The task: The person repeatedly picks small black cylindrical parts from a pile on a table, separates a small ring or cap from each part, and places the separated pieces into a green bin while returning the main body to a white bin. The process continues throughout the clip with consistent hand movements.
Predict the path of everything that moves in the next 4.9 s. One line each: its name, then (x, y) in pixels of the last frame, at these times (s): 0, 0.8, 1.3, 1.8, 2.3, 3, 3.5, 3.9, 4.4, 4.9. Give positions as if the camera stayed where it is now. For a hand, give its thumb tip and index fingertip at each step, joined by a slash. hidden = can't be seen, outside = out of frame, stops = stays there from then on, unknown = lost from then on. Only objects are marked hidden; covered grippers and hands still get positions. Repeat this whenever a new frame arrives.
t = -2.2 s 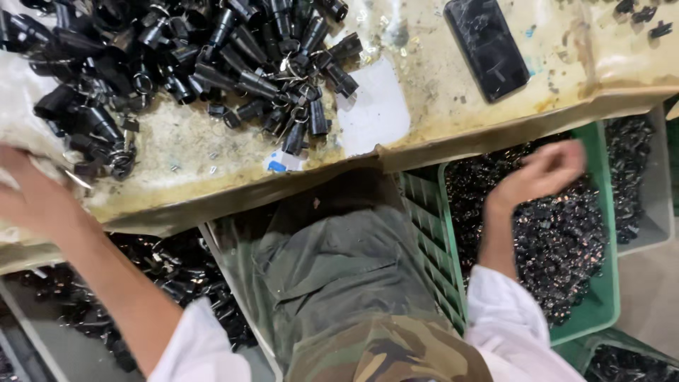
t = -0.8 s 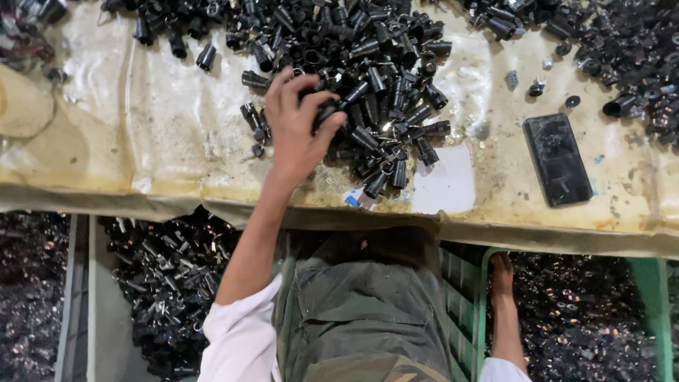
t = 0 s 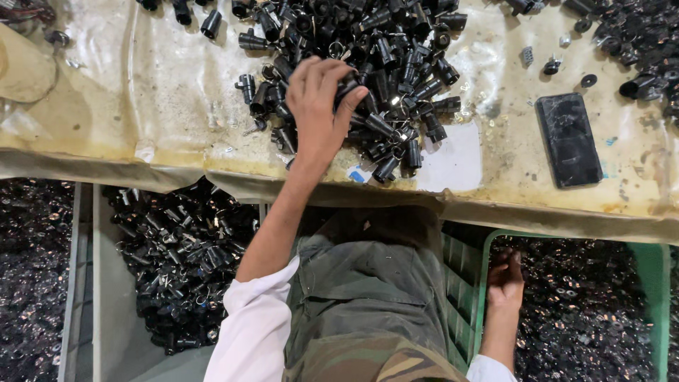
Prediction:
black cylindrical lock body: (346, 89) (386, 256) (382, 260) (378, 271) (271, 224) hidden hidden hidden hidden hidden
black cylindrical lock body: hidden hidden hidden hidden hidden (356, 258) (370, 267) (357, 261) hidden hidden
black cylindrical lock body: hidden hidden hidden hidden hidden (288, 137) (288, 137) (288, 137) (288, 137) (301, 205)
handful of small black caps: (503, 265) (525, 281) (424, 258) (416, 271) (419, 280) (414, 281) (406, 270) (406, 262) (406, 276) (407, 286)
left hand: (367, 92)/(350, 71) (391, 271)/(397, 242) (387, 274)/(387, 228) (386, 287)/(387, 239) (275, 222)/(262, 212) (365, 267)/(373, 240) (372, 280)/(370, 237) (361, 271)/(359, 249) (275, 164)/(274, 137) (338, 213)/(311, 192)
right hand: (523, 238)/(519, 230) (538, 271)/(529, 263) (394, 269)/(406, 253) (395, 273)/(395, 265) (429, 258)/(402, 255) (409, 280)/(405, 267) (386, 270)/(390, 260) (391, 254)/(385, 244) (407, 283)/(392, 267) (402, 296)/(396, 282)

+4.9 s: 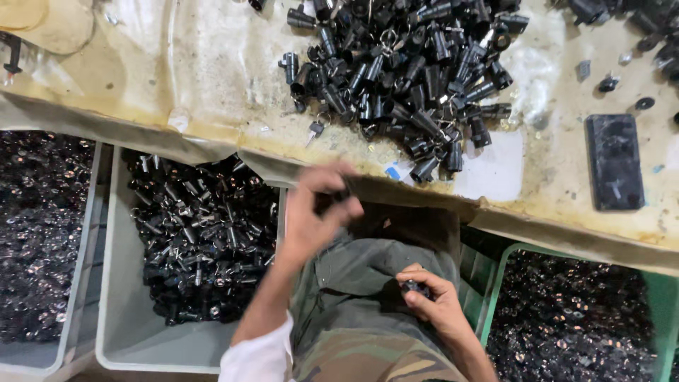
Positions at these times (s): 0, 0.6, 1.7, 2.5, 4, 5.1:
black cylindrical lock body: (333, 196) (392, 260) (353, 242) (395, 265) hidden hidden
handful of small black caps: (416, 289) (428, 267) (423, 273) (432, 268) (398, 269) (424, 262)
left hand: (366, 209)/(343, 185) (388, 277)/(402, 234) (368, 250)/(362, 221) (401, 284)/(407, 239) (356, 82)/(321, 77) (392, 278)/(393, 235)
right hand: (410, 298)/(405, 283) (408, 270)/(412, 256) (416, 270)/(408, 257) (410, 267)/(420, 260) (393, 278)/(390, 265) (401, 265)/(399, 258)

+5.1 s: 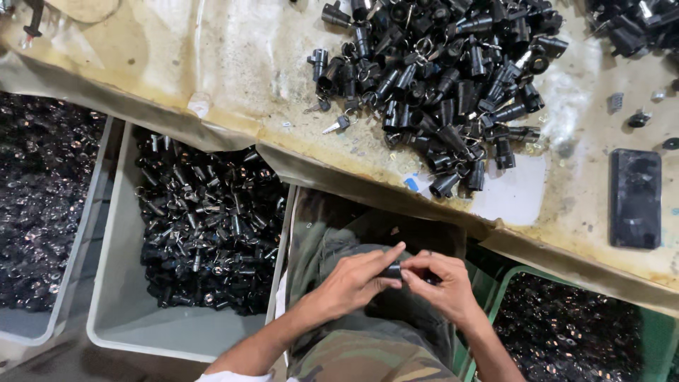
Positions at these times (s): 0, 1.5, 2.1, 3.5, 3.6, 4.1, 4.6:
black cylindrical lock body: hidden (399, 241) (403, 260) hidden hidden hidden hidden
handful of small black caps: (429, 276) (406, 273) (434, 267) hidden hidden hidden hidden
handful of small black caps: hidden hidden hidden hidden hidden (517, 301) (541, 324)
left hand: (395, 289)/(402, 246) (396, 247)/(416, 220) (403, 279)/(414, 239) (372, 227)/(378, 212) (392, 225)/(401, 211) (347, 129)/(335, 103) (397, 136)/(406, 105)
right hand: (405, 276)/(403, 268) (406, 277)/(402, 263) (419, 265)/(425, 257) (474, 291)/(473, 294) (472, 286)/(470, 289) (535, 275)/(527, 272) (576, 314)/(570, 310)

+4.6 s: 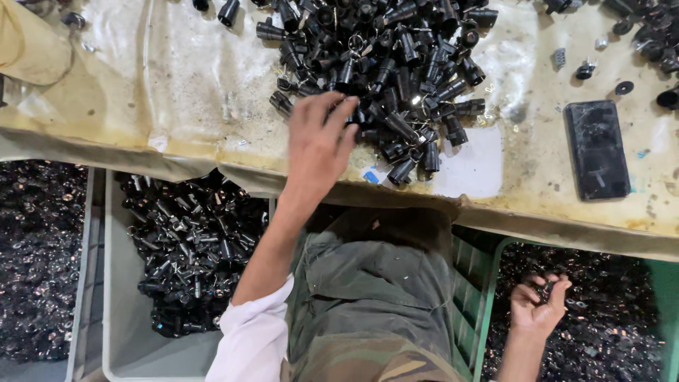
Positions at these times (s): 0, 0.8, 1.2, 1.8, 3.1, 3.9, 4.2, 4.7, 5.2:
black cylindrical lock body: hidden (374, 256) (387, 266) (345, 252) hidden hidden hidden hidden hidden
black cylindrical lock body: hidden (321, 144) (321, 144) (321, 144) (316, 143) (381, 275) (385, 278) (386, 266) (386, 267)
handful of small black caps: (542, 291) (412, 272) (426, 269) (409, 265) outside (423, 287) (425, 272) stops
left hand: (349, 133)/(348, 102) (384, 277)/(373, 234) (394, 286)/(397, 242) (361, 256)/(352, 235) (331, 140)/(316, 124) (378, 278)/(392, 251) (397, 295)/(400, 255) (391, 284)/(394, 239) (393, 285)/(395, 240)
right hand: (574, 275)/(568, 271) (427, 263)/(409, 261) (402, 271)/(408, 260) (405, 261)/(395, 249) outside (437, 266)/(414, 273) (420, 256)/(417, 261) (404, 269)/(407, 258) (406, 268)/(408, 261)

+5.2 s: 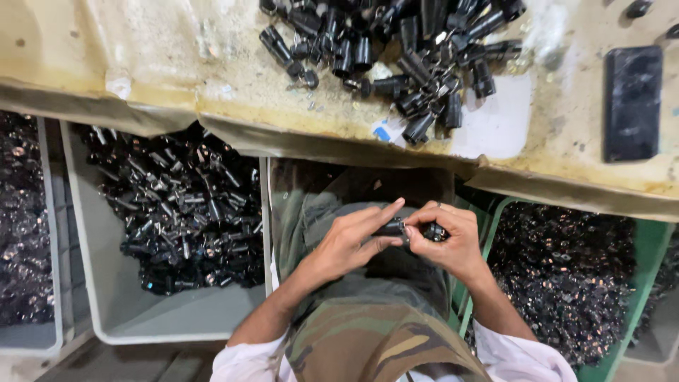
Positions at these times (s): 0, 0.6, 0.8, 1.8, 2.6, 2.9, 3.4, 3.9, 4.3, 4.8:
black cylindrical lock body: (390, 228) (372, 231) (365, 226) (369, 238) (371, 230) (373, 232) hidden hidden hidden hidden
black cylindrical lock body: (276, 46) (276, 46) (276, 46) (276, 46) (276, 46) (276, 46) (276, 46) (276, 46) (298, 141) (381, 221)
handful of small black caps: (432, 231) (421, 229) (419, 228) (430, 243) (410, 225) (413, 224) (405, 223) (398, 222) (411, 247) (419, 221)
left hand: (395, 246)/(401, 200) (383, 245)/(384, 204) (376, 240)/(374, 200) (383, 252)/(387, 215) (381, 241)/(385, 204) (381, 245)/(384, 207) (282, 207)/(288, 205) (295, 44)/(245, 21) (319, 150)/(299, 127) (384, 240)/(389, 197)
right hand: (409, 228)/(411, 221) (562, 171)/(545, 166) (425, 220)/(407, 196) (417, 250)/(428, 235) (394, 227)/(390, 221) (391, 228)/(386, 223) (400, 223)/(390, 213) (394, 228)/(386, 214) (411, 245)/(406, 236) (399, 225)/(404, 214)

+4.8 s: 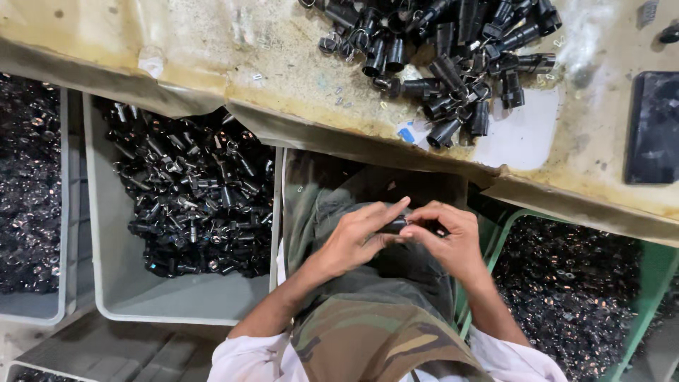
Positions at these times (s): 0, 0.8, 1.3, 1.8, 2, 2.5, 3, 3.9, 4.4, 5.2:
black cylindrical lock body: (420, 87) (420, 87) (409, 165) (399, 234) (396, 233) (381, 245) hidden hidden hidden hidden
black cylindrical lock body: (375, 57) (375, 57) (375, 57) (375, 57) (375, 57) (375, 57) (375, 57) (389, 233) (395, 235) hidden
handful of small black caps: (432, 226) (432, 259) (434, 243) (425, 236) (431, 235) hidden hidden (411, 232) (424, 239) hidden
left hand: (396, 242)/(405, 199) (274, 194)/(271, 186) (420, 99)/(430, 65) (405, 250)/(418, 215) (399, 251)/(411, 209) (398, 256)/(396, 228) (284, 165)/(266, 151) (395, 252)/(404, 218) (392, 248)/(406, 209) (323, 133)/(307, 84)
right hand: (411, 228)/(417, 218) (426, 255)/(421, 237) (436, 253)/(430, 232) (420, 237)/(426, 228) (413, 239)/(417, 228) (403, 240)/(402, 232) (411, 231)/(403, 220) (406, 232)/(409, 225) (407, 237)/(409, 229) (497, 247)/(493, 245)

